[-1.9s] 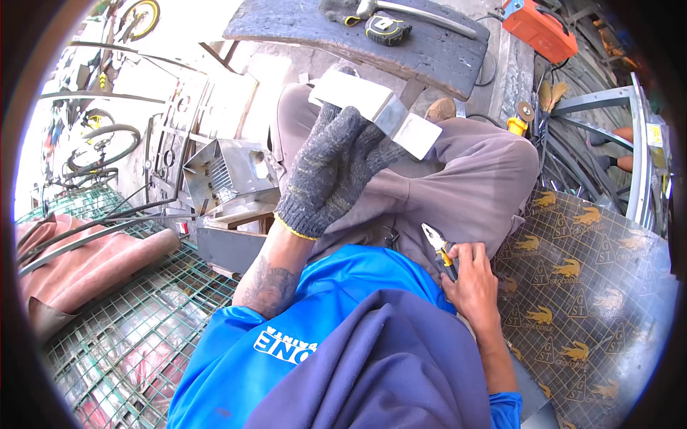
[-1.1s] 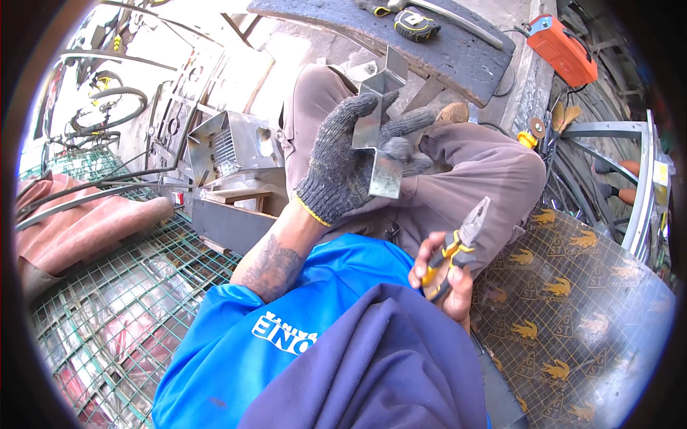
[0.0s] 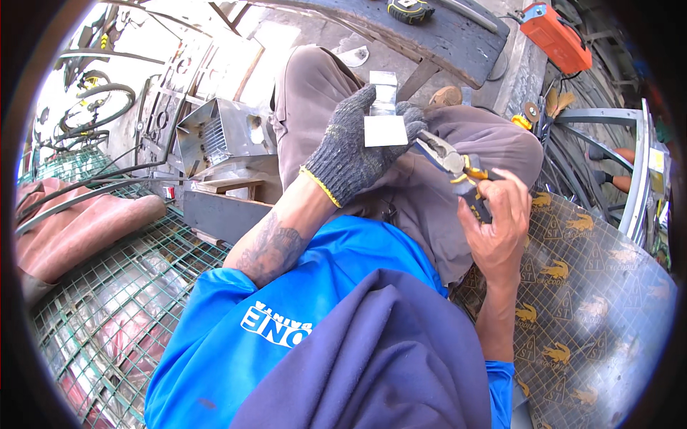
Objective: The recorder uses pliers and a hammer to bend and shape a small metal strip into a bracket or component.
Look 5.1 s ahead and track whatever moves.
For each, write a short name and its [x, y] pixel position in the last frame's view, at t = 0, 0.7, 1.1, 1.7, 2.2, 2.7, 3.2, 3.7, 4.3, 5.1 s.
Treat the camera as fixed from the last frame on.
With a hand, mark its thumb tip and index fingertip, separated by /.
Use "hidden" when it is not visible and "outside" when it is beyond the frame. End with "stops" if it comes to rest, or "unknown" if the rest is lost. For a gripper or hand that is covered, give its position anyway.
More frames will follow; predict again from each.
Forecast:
bent metal strip: [383, 108] [406, 122] [405, 126] [411, 127] [406, 133] [417, 113] [425, 108] [430, 125] [431, 129] [426, 107]
yellow and black pliers: [464, 174] [467, 166] [462, 170] [460, 159] [448, 192] [462, 187] [451, 177] [442, 191] [422, 194] [428, 164]
left hand: [371, 86]/[403, 99] [387, 91]/[414, 107] [416, 124]/[419, 107] [396, 81]/[418, 108] [380, 66]/[414, 83] [388, 77]/[406, 47] [479, 135]/[425, 38] [478, 145]/[442, 68] [454, 146]/[424, 100] [415, 128]/[407, 85]
right hand: [463, 204]/[480, 188] [467, 192]/[482, 177] [462, 195]/[476, 176] [467, 177]/[472, 149] [457, 178]/[473, 170] [466, 167]/[486, 167] [423, 172]/[433, 172] [412, 178]/[420, 171] [389, 185]/[390, 178] [409, 178]/[401, 162]

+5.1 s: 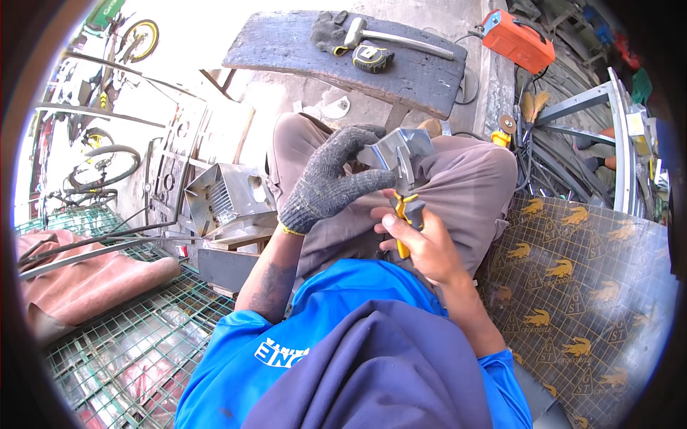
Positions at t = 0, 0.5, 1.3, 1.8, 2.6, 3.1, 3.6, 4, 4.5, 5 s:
bent metal strip: [395, 152] [365, 162] [352, 162] [373, 156] [384, 188] [376, 189] [377, 195] [385, 202] [399, 188] [393, 196]
yellow and black pliers: [406, 202] [443, 205] [459, 201] [457, 168] [454, 179] [445, 179] [440, 185] [442, 189] [438, 196] [445, 200]
left hand: [387, 174]/[376, 136] [331, 137]/[358, 135] [340, 133]/[386, 150] [376, 147]/[412, 154] [399, 171]/[405, 161] [374, 146]/[407, 167] [380, 149]/[404, 168] [413, 187]/[409, 176] [420, 195]/[411, 180] [421, 174]/[414, 172]
right hand: [390, 217]/[384, 204] [427, 219]/[424, 199] [439, 207]/[435, 199] [450, 183]/[467, 165] [451, 206]/[466, 195] [450, 201]/[468, 194] [440, 205]/[459, 196] [432, 205]/[447, 196] [427, 209]/[435, 201] [432, 214]/[438, 194]

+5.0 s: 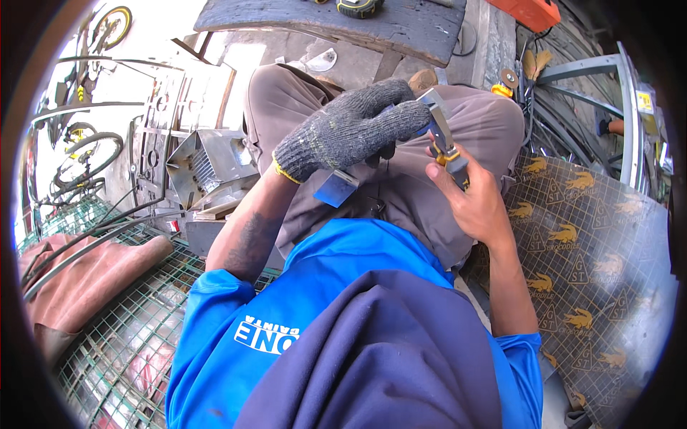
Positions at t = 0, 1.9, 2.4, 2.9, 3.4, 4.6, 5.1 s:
bent metal strip: [386, 148] [425, 26] [411, 22] [411, 22] [411, 22] outside outside
yellow and black pliers: [445, 152] [426, 198] stops
black and yellow tape measure: [359, 6] [359, 6] [352, 5] outside outside outside outside
steel hammer: outside outside outside outside outside [470, 30] [433, 4]
left hand: [419, 121]/[410, 121] [402, 42]/[401, 14] [371, 9]/outside outside outside outside outside
right hand: [433, 167]/[438, 145] [442, 41]/[449, 24] [484, 35]/[479, 28] [462, 16]/[458, 12] outside [465, 24]/[459, 42] outside/[426, 9]

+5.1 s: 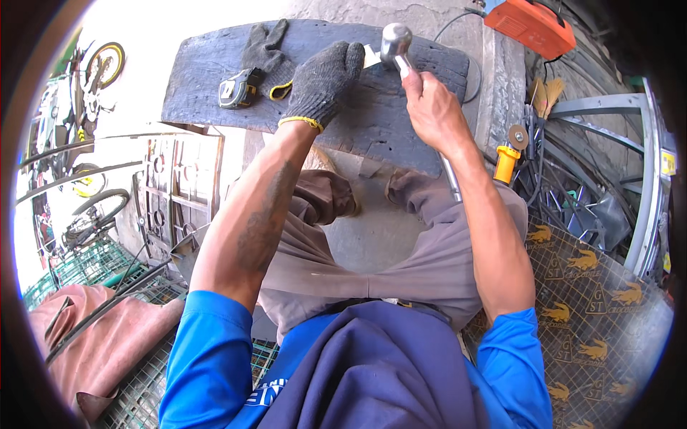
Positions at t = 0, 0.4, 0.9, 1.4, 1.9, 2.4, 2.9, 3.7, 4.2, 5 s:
bent metal strip: [367, 57] [366, 58] [366, 61] [370, 55] [365, 62] [367, 56] [346, 62] [339, 93] [328, 106] [383, 115]
steel hammer: [419, 94] [413, 86] [417, 67] [408, 65] [414, 76] [428, 103] [418, 89] [433, 123] [459, 146] [462, 140]
left hand: [350, 65]/[351, 55] [349, 68]/[351, 56] [346, 68]/[350, 55] [352, 64]/[353, 53] [348, 66]/[349, 56] [343, 66]/[350, 52] [316, 39]/[347, 18] [341, 80]/[324, 64] [324, 121]/[329, 86] [375, 144]/[364, 106]
right hand: [408, 67]/[413, 83] [403, 67]/[414, 85] [406, 54]/[420, 72] [400, 49]/[414, 67] [409, 68]/[423, 82] [425, 103]/[435, 118] [424, 94]/[429, 110] [434, 100]/[433, 92] [479, 84]/[454, 109] [460, 146]/[452, 161]

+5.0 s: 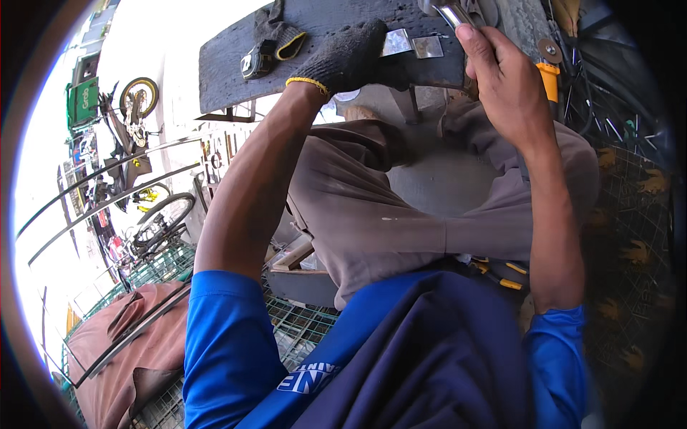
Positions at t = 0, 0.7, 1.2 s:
steel hammer: [467, 30] [458, 29] [451, 47]
right hand: [458, 28]/[468, 57] [447, 25]/[465, 45] [442, 38]/[464, 51]

